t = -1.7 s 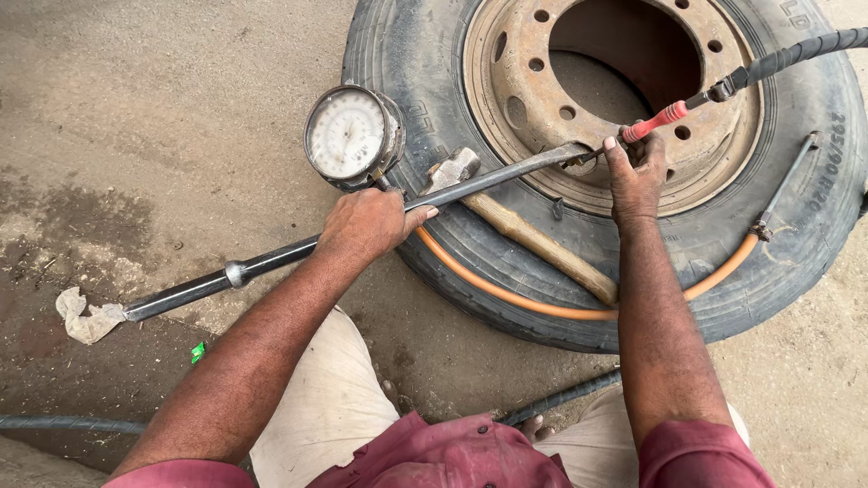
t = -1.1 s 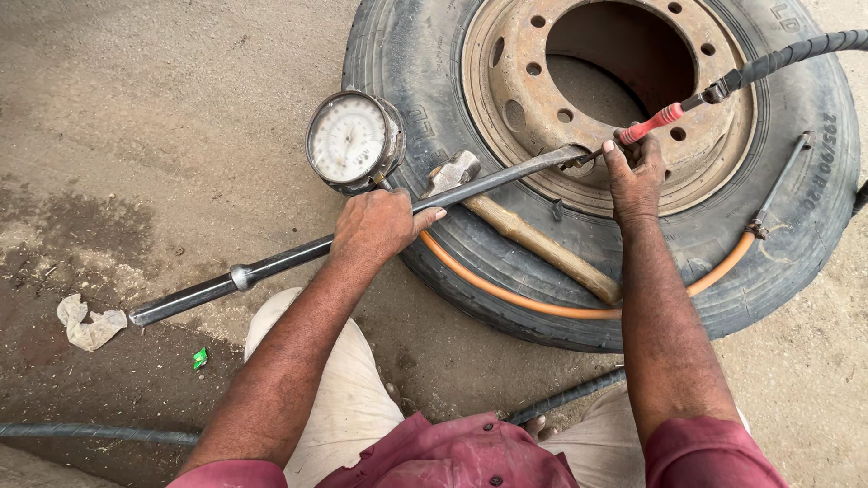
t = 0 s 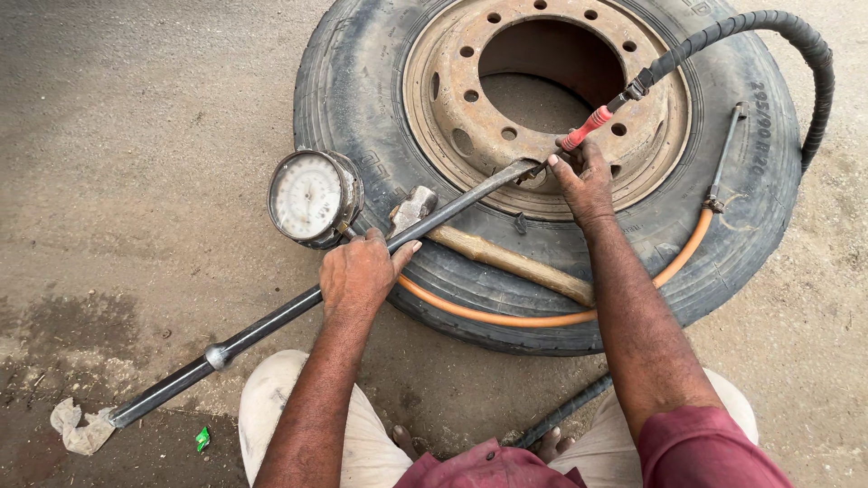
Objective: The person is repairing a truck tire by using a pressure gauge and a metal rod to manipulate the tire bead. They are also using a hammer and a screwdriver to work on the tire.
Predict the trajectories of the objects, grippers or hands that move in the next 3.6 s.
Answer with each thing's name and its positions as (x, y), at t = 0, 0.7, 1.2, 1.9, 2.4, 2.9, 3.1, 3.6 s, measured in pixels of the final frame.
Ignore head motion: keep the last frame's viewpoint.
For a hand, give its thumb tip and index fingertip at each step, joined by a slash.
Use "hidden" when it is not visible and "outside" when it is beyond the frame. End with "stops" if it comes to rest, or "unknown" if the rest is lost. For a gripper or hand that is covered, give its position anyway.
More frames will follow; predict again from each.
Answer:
right hand: (552, 160)/(567, 137) (545, 164)/(560, 140) (550, 165)/(561, 138) (552, 166)/(562, 140) (553, 166)/(563, 140) (560, 171)/(568, 139) (582, 164)/(580, 144) (571, 152)/(582, 129)

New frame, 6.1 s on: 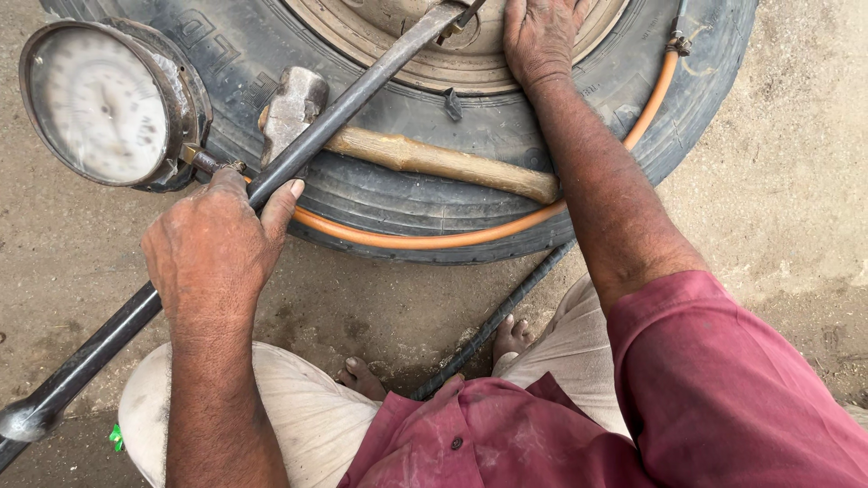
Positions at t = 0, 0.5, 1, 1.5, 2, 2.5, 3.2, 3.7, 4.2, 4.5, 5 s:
long metal tire lever: (224, 220) (227, 220) (268, 187) (254, 192) (252, 201) (250, 214) (201, 247) (193, 252) stops
round pressure gauge with orange hose: (108, 104) (109, 102) (160, 96) (152, 99) (146, 109) (121, 113) (92, 110) stops

